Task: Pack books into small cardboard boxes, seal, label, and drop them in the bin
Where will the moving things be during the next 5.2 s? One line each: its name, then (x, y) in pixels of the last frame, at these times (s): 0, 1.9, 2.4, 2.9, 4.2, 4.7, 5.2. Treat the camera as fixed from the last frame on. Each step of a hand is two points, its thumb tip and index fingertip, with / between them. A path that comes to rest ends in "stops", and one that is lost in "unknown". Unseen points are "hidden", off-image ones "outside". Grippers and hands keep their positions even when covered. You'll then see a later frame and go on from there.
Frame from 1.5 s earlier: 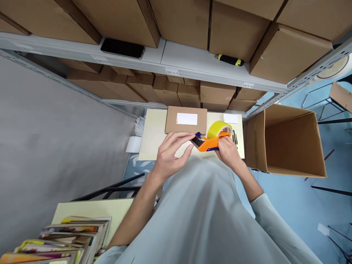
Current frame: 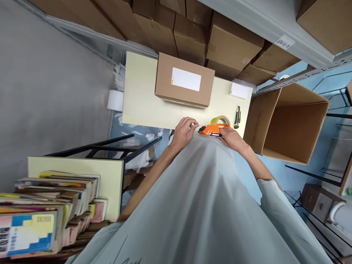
orange and blue tape dispenser: (215, 128) (219, 113) (213, 123) (241, 121) hidden (206, 131) (246, 122)
small cardboard box with white label: (185, 81) hidden (190, 84) (193, 86) (191, 101) stops
right hand: (215, 137)/(218, 134) (217, 120)/(219, 118) (217, 128)/(215, 127) (243, 127)/(241, 125) unknown

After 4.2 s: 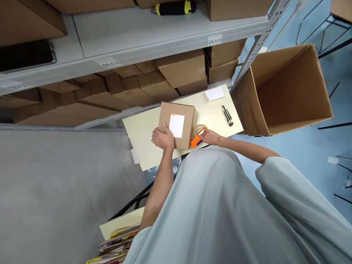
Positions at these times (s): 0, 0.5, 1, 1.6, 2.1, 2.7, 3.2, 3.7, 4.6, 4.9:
orange and blue tape dispenser: hidden (205, 141) (235, 113) (205, 99) (215, 117) (198, 144) (231, 127) (207, 117) (214, 106) (216, 102)
small cardboard box with white label: (177, 125) (177, 125) (178, 126) (179, 127) (181, 130) (170, 130) (171, 131) (175, 132) stops
left hand: (163, 125)/(161, 128) (165, 126)/(162, 129) (166, 126)/(163, 128) (166, 127)/(163, 129) (167, 124)/(165, 123) (185, 123)/(187, 121) (184, 122)/(186, 120) (190, 128)/(192, 126) stops

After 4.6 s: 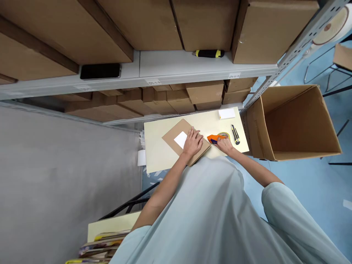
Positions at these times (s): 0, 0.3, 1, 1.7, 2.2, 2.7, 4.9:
orange and blue tape dispenser: (224, 124) (227, 121) (170, 61) (172, 64) stops
small cardboard box with white label: (186, 142) (187, 142) (179, 151) (182, 147) (187, 143) stops
left hand: (201, 140)/(203, 138) (202, 141)/(204, 139) (182, 89)/(175, 66) (181, 132)/(174, 122) (188, 152)/(176, 144) stops

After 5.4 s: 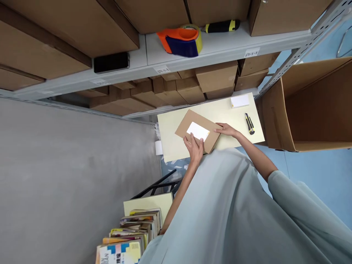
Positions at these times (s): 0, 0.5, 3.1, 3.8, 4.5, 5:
small cardboard box with white label: (198, 131) (201, 131) (209, 133) (258, 156) outside (318, 110)
left hand: (199, 139)/(187, 133) (176, 132)/(183, 131) (186, 130)/(190, 131) (238, 145)/(234, 136) (348, 118)/(335, 105) unknown
right hand: (213, 131)/(214, 125) (217, 131)/(217, 125) (230, 127)/(227, 122) (287, 174)/(282, 165) outside (341, 115)/(332, 118)

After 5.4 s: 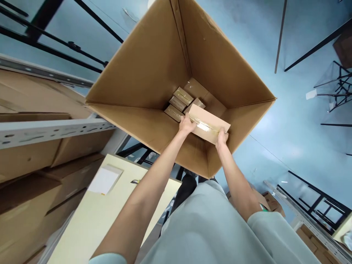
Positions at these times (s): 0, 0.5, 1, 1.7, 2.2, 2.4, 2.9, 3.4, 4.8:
left hand: (195, 123)/(190, 114) (198, 115)/(194, 108) (199, 121)/(194, 113) (201, 132)/(201, 129) (201, 149)/(204, 143) (186, 187)/(190, 176) outside outside outside
right hand: (222, 127)/(222, 128) (216, 123)/(219, 128) (213, 126)/(217, 129) (203, 126)/(205, 126) unknown

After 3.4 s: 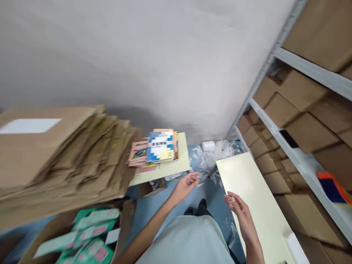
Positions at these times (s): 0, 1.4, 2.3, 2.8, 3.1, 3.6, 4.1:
blue, white and yellow textbook: (161, 147) (154, 146) (151, 147) (157, 150) (166, 150) (165, 143) (158, 145)
left hand: (201, 182)/(200, 175) (141, 160)/(144, 158) (136, 156)/(142, 156) (141, 157)/(146, 158) (148, 156)/(153, 156) (145, 151)/(151, 151) (138, 155)/(142, 160)
right hand: (232, 197)/(226, 193) (162, 151)/(169, 153) (158, 151)/(165, 150) (163, 155)/(168, 154) (174, 156)/(176, 156) (167, 149)/(172, 149) (162, 146)/(167, 145)

